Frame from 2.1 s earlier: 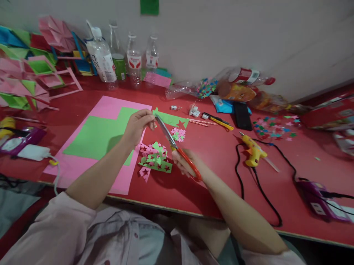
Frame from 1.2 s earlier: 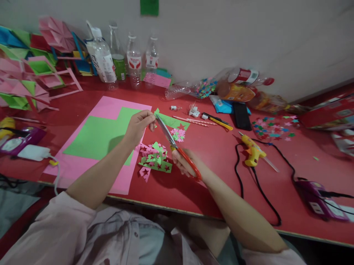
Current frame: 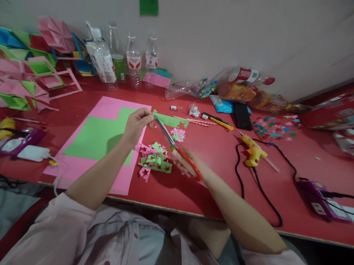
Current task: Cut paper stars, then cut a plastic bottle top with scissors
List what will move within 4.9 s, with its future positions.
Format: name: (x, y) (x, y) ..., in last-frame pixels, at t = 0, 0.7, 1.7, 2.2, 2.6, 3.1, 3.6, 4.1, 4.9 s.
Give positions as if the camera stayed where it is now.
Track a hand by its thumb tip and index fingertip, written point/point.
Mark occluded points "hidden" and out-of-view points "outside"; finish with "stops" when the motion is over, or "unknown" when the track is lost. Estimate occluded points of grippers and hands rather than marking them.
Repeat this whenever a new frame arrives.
red-handled scissors: (175, 146) (173, 147) (172, 147) (172, 146) (171, 145) (180, 139) (184, 138) (183, 139) (179, 143)
green paper strip: (170, 121) (172, 106) (171, 106) (173, 107) (171, 107) (157, 125) (154, 130) stops
small green paper star: hidden hidden hidden hidden hidden hidden (166, 138) (172, 152) (162, 121)
left hand: (153, 117)/(152, 121) (157, 118)/(154, 122) (157, 118)/(156, 123) (159, 119)/(156, 122) (159, 120)/(156, 123) (149, 124)/(148, 127) (166, 140)/(162, 142) (169, 153)/(167, 155) (160, 122)/(157, 126)
right hand: (166, 148)/(176, 161) (168, 149)/(171, 163) (167, 148)/(172, 162) (166, 148)/(172, 161) (165, 148)/(171, 163) (176, 141)/(176, 157) (172, 144)/(179, 153) (172, 150)/(177, 153) (169, 148)/(175, 156)

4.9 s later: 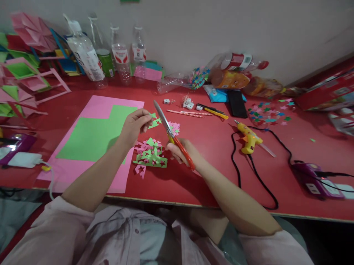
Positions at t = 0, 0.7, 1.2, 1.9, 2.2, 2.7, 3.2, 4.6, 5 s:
small green paper star: (154, 116) (147, 111) stops
left hand: (151, 117)/(149, 120) (144, 113)/(142, 116) (145, 113)/(144, 116) (145, 111)/(145, 115) (145, 111)/(145, 115) (145, 112)/(144, 115) (144, 112)/(144, 116) (146, 113)/(145, 118) (146, 114)/(145, 119)
right hand: (162, 143)/(170, 150) (158, 151)/(167, 154) (161, 143)/(168, 154) (161, 142)/(169, 154) (161, 141)/(169, 154) (161, 141)/(170, 154) (160, 142)/(170, 154) (163, 143)/(170, 154) (164, 143)/(170, 155)

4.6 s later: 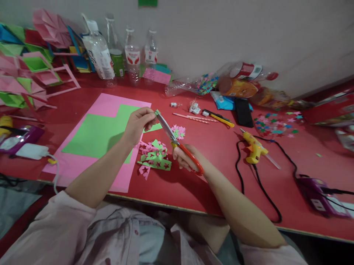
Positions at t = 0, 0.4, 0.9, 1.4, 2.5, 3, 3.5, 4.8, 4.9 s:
red-handled scissors: (176, 142) (176, 142) (174, 143) (174, 143) (194, 127) (189, 130) (189, 130) (176, 141) (176, 141)
green paper strip: (155, 127) (155, 127) (155, 127) (155, 127) (155, 127) (158, 126) (164, 123) (158, 110) (158, 110)
left hand: (155, 115)/(153, 120) (155, 116)/(153, 121) (156, 115)/(154, 122) (156, 116)/(154, 122) (163, 124)/(161, 129) (153, 130)/(152, 128) (159, 129)/(159, 126) (156, 115)/(154, 118) (157, 115)/(155, 118)
right hand: (169, 146)/(175, 158) (171, 147)/(175, 158) (168, 146)/(174, 160) (166, 146)/(173, 159) (183, 137)/(186, 139) (182, 134)/(189, 140) (179, 135)/(185, 141) (167, 150)/(178, 156) (167, 150)/(178, 157)

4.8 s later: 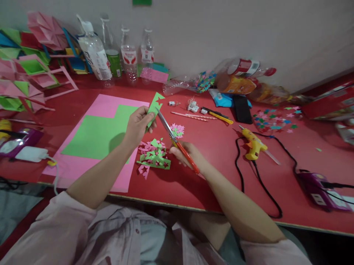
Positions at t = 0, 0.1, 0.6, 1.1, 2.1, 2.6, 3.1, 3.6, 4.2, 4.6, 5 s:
green paper strip: (154, 109) (155, 109) (156, 110) (156, 110) (156, 110) (153, 114) (159, 117) (158, 117) (158, 117) (156, 118) (152, 112)
right hand: (166, 148)/(177, 154) (165, 148)/(177, 155) (167, 144)/(170, 154) (168, 143)/(173, 155) (168, 143)/(174, 155) (166, 144)/(174, 154) (169, 142)/(171, 155) (168, 142)/(172, 156) (167, 143)/(174, 155) (166, 144)/(175, 155) (169, 141)/(176, 154)

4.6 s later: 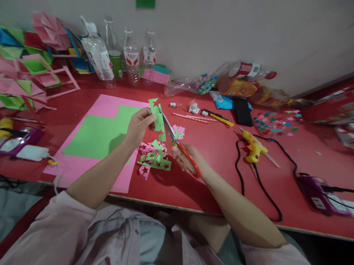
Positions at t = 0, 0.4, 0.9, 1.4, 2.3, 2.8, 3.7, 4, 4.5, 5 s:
green paper strip: (158, 119) (154, 113) (162, 101) (151, 108) (151, 110) (152, 110) (151, 110) (151, 110) (154, 109) (156, 109)
left hand: (156, 116)/(151, 121) (154, 109)/(152, 114) (148, 109)/(147, 109) (153, 111)/(152, 118) (152, 114)/(153, 120) (153, 114)/(153, 120) (151, 114)/(151, 119) (151, 112)/(150, 119) (153, 111)/(148, 113) (151, 114)/(149, 114)
right hand: (167, 145)/(176, 156) (170, 143)/(177, 155) (172, 139)/(177, 153) (164, 147)/(173, 158) (166, 148)/(173, 159) (166, 146)/(173, 158) (167, 146)/(174, 158) (166, 145)/(175, 158) (169, 144)/(175, 158) (173, 144)/(178, 157)

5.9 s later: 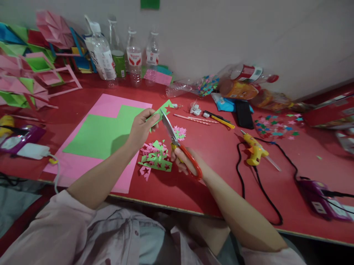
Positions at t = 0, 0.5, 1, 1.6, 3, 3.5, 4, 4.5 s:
green paper strip: (160, 113) (161, 113) (160, 112) (160, 113) (148, 105) (149, 104) (153, 102) (154, 102)

